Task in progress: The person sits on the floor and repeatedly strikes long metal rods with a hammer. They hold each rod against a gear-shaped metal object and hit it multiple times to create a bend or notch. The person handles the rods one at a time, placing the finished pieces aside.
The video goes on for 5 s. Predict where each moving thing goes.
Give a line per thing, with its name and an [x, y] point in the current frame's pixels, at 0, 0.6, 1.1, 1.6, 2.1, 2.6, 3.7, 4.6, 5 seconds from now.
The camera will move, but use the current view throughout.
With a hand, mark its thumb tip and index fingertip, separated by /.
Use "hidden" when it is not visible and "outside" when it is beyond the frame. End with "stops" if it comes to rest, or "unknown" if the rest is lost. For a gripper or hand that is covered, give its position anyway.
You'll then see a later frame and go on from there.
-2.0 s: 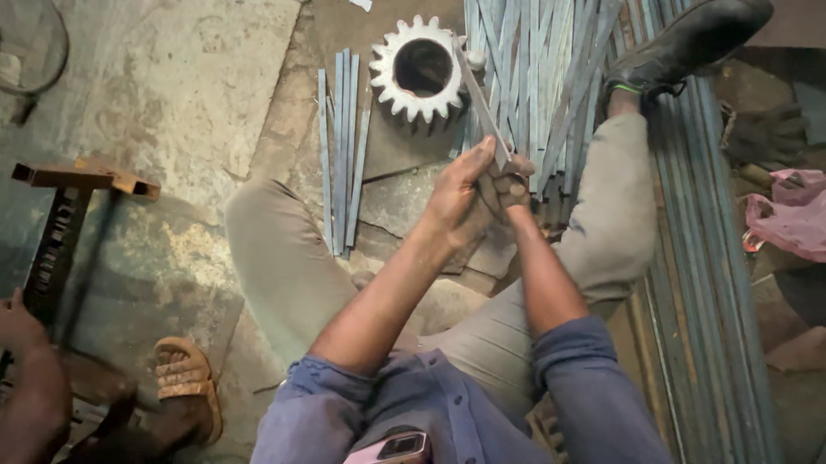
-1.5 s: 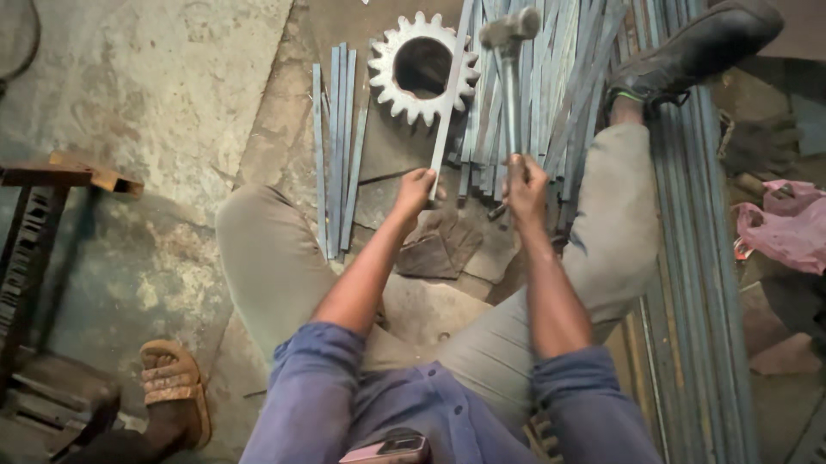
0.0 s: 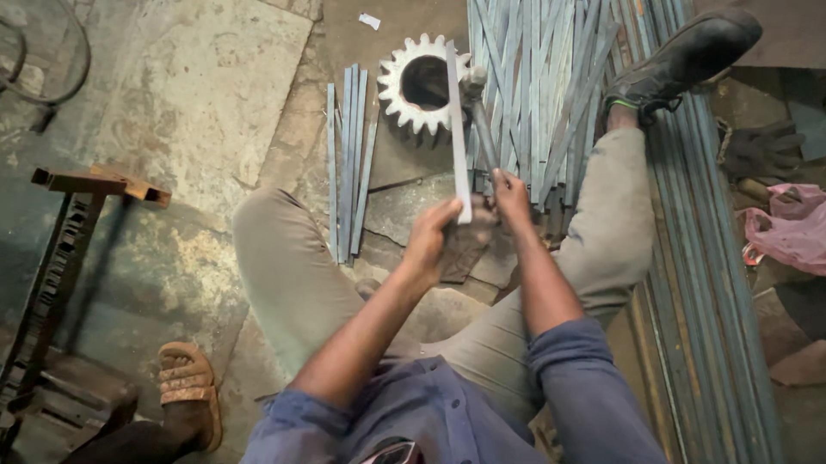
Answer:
metal-handled hammer: [485, 135] [500, 128] [515, 105] [489, 128] [492, 134] [490, 132] [496, 129] [493, 100] [484, 121]
flat grey metal strip: [458, 131] [463, 85] [451, 90] [465, 66] [450, 94] [436, 152] [445, 116] [448, 125] [441, 140]
left hand: [454, 201]/[475, 203] [470, 127]/[486, 135] [442, 165]/[447, 172] [449, 129]/[432, 148] [433, 197]/[437, 204] [437, 255]/[421, 243] [448, 153]/[460, 157] [431, 194]/[435, 200] [424, 215]/[426, 219]
right hand: [494, 168]/[493, 172] [509, 177]/[503, 188] [520, 160]/[509, 175] [503, 170]/[507, 184] [503, 172]/[499, 191] [502, 170]/[496, 188] [512, 165]/[501, 188] [507, 147]/[501, 165] [500, 160]/[497, 176]

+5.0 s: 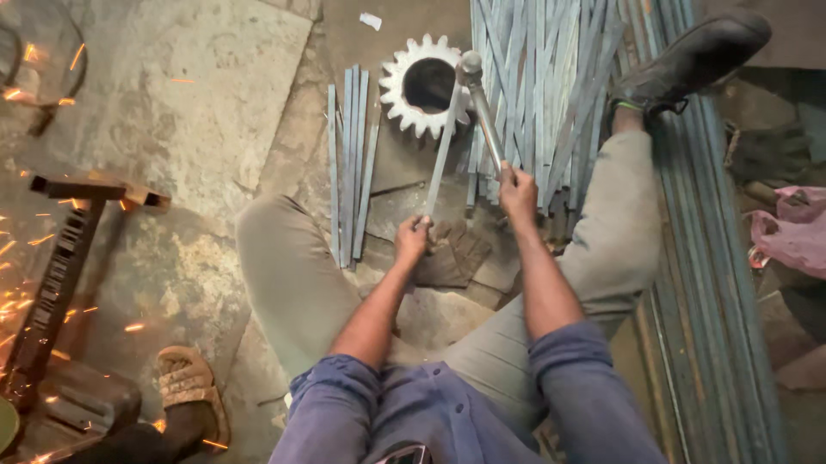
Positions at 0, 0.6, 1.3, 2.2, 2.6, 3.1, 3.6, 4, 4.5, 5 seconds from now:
metal-handled hammer: [488, 125] [515, 127] [489, 92] [499, 124] [505, 133] [521, 119] [509, 112] [501, 132] [502, 127] [514, 128]
flat grey metal strip: [444, 144] [442, 145] [439, 146] [483, 106] [461, 124] [458, 105] [460, 139] [457, 141] [485, 114] [482, 111]
left hand: [428, 219]/[429, 224] [431, 139]/[433, 132] [425, 209]/[429, 231] [480, 139]/[502, 147] [455, 161]/[467, 183] [444, 180]/[446, 194] [441, 218]/[436, 224] [443, 218]/[447, 231] [487, 155]/[504, 164] [476, 156]/[494, 164]
right hand: [504, 165]/[501, 180] [529, 158]/[511, 180] [499, 124]/[499, 141] [504, 184]/[502, 188] [514, 173]/[506, 200] [521, 171]/[514, 187] [517, 163]/[512, 181] [509, 173]/[507, 194] [509, 176]/[509, 183] [521, 176]/[512, 192]

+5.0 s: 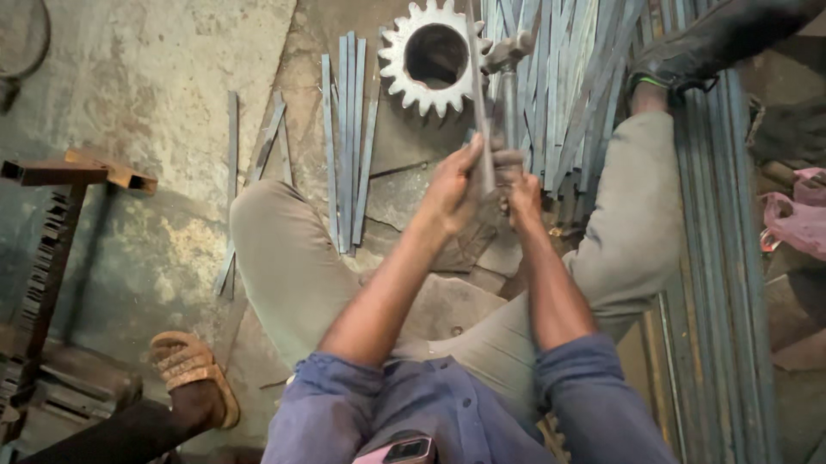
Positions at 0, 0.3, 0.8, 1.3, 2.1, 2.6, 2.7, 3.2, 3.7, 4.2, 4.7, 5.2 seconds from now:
metal-handled hammer: [510, 110] [527, 104] [520, 92] [522, 124] [592, 219] hidden hidden hidden [517, 142] [443, 189] [448, 186] [459, 185]
flat grey metal strip: [479, 97] [461, 85] [453, 124] [448, 159] hidden hidden hidden hidden hidden hidden hidden hidden
left hand: [472, 146]/[491, 154] [448, 157]/[453, 171] [435, 214]/[433, 217] [435, 240]/[432, 241] [441, 201]/[430, 184] [229, 193]/[203, 197] [226, 200]/[198, 205] [290, 219]/[258, 211] [286, 234]/[223, 220] [286, 237]/[221, 220] [330, 232]/[285, 220] [384, 213]/[359, 203]
right hand: [518, 160]/[508, 177] [528, 156]/[516, 180] [525, 152]/[512, 173] [528, 154]/[518, 180] [624, 200]/[578, 216] [554, 187]/[547, 206] [532, 195]/[533, 212] [510, 233]/[528, 230] [520, 187]/[531, 169] [487, 208]/[476, 188] [477, 205]/[467, 185] [479, 200]/[471, 183]

